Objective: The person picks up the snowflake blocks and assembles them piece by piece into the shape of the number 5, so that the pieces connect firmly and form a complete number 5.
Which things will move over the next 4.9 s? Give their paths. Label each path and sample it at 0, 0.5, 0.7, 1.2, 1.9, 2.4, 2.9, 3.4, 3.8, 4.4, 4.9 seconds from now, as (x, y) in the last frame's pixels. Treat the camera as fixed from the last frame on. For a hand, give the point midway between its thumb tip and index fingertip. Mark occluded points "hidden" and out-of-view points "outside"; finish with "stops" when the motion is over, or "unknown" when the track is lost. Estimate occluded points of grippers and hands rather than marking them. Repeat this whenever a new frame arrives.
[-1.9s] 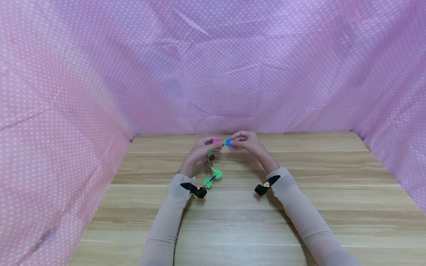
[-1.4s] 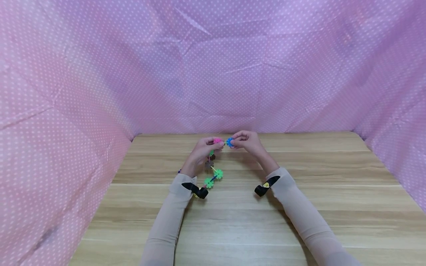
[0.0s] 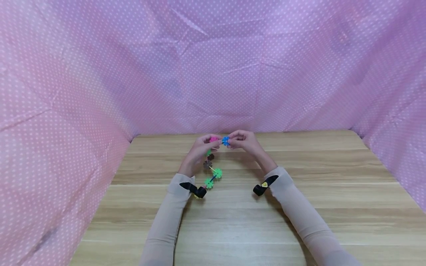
multicolored snowflake block chain: (208, 164) (206, 167) (203, 167) (200, 163) (197, 162) (196, 163) (198, 164) (207, 164) (214, 166) stops
light blue snowflake block: (226, 141) (224, 144) (223, 144) (216, 138) (211, 137) (210, 137) (211, 138) (215, 137) (217, 138) stops
dark brown snowflake block: (210, 157) (210, 157) (210, 157) (210, 157) (210, 157) (210, 157) (213, 157) (221, 156) (226, 148) (226, 139) (225, 139)
left hand: (220, 140) (219, 142) (218, 142) (210, 138) (206, 137) (204, 136) (206, 136) (210, 135) (214, 137) stops
right hand: (227, 139) (225, 142) (225, 142) (224, 150) (212, 156) (209, 157) (212, 158) (220, 155) (225, 148) (227, 139) (226, 140)

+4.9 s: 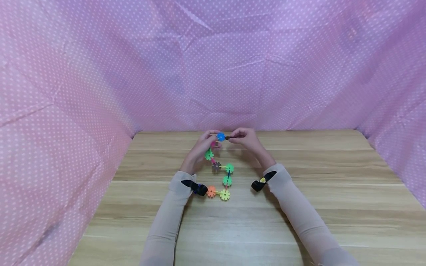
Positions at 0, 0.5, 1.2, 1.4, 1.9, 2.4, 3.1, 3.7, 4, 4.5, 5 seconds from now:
light blue snowflake block: (221, 137) (220, 136) (219, 136) (219, 136) (220, 136) (219, 136) (214, 135) (211, 134) stops
dark brown snowflake block: (228, 137) (226, 138) (225, 138) (226, 138) (226, 138) (225, 138) (220, 137) (218, 137) stops
right hand: (229, 139) (227, 139) (227, 140) (226, 139) (225, 139) (226, 139) (224, 142) (224, 146) (219, 145) (213, 143) (212, 144)

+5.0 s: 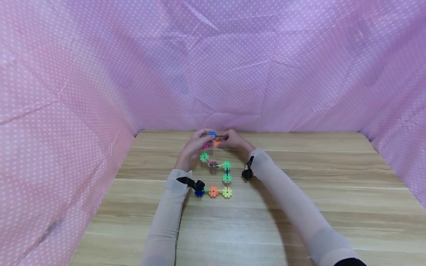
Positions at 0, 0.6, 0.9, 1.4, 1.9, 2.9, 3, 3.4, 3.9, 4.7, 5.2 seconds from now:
light blue snowflake block: (212, 134) (214, 134) (215, 135) (218, 136) (220, 136) stops
dark brown snowflake block: (219, 137) (221, 137) (223, 137) (225, 139) stops
orange snowflake block: (217, 143) (229, 149) (234, 152) (238, 151) (236, 142) (234, 140) stops
left hand: (213, 135) (215, 136) (218, 136) (221, 138) (221, 138) (221, 138) (221, 138) (222, 138) (224, 139) stops
right hand: (215, 143) (228, 151) (234, 152) (237, 151) (237, 143) (234, 139) stops

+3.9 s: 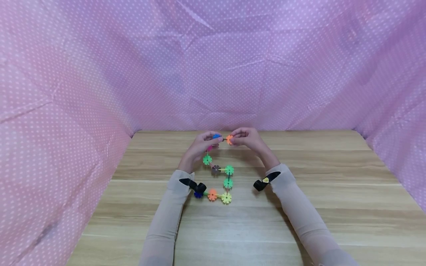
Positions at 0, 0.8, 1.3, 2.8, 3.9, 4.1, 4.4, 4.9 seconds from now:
multicolored snowflake block chain: (216, 170) (216, 169) (216, 169) (219, 169) (226, 163) stops
light blue snowflake block: (217, 137) (217, 136) (218, 136) (221, 138) (235, 134) (240, 134) (246, 137) (253, 148)
dark brown snowflake block: (224, 140) (225, 139) (225, 138) (228, 138) (241, 134) (247, 135) (252, 141) (256, 153)
orange snowflake block: (230, 140) (230, 139) (230, 139) (234, 138) (247, 136) (252, 138) (257, 144) (258, 158)
left hand: (220, 138) (220, 137) (221, 137) (204, 142) (203, 176) (203, 168) (202, 160) (205, 151)
right hand: (230, 138) (230, 137) (230, 136) (233, 137) (247, 134) (253, 136) (258, 143) (259, 158)

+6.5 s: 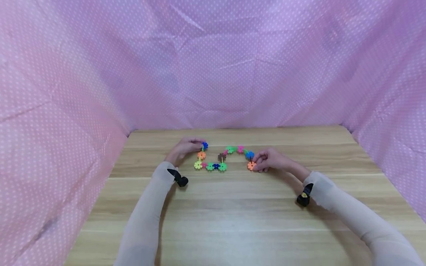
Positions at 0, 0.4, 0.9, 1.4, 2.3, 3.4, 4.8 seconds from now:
multicolored snowflake block chain: (222, 157) (222, 157) (222, 157) (222, 158) (225, 156) (229, 158) (231, 157)
light blue snowflake block: (250, 155) (250, 156) (250, 156) (249, 156) (251, 168) (248, 179) (237, 183)
dark brown snowflake block: (251, 160) (251, 161) (251, 161) (251, 161) (249, 173) (243, 183) (231, 184)
orange snowflake block: (252, 166) (252, 166) (252, 166) (252, 166) (247, 179) (238, 187) (225, 186)
left hand: (202, 145) (199, 146) (194, 161) (193, 166) (197, 154) (206, 148) (212, 142)
right hand: (253, 167) (256, 161) (247, 143) (241, 149) (247, 158) (248, 170) (244, 176)

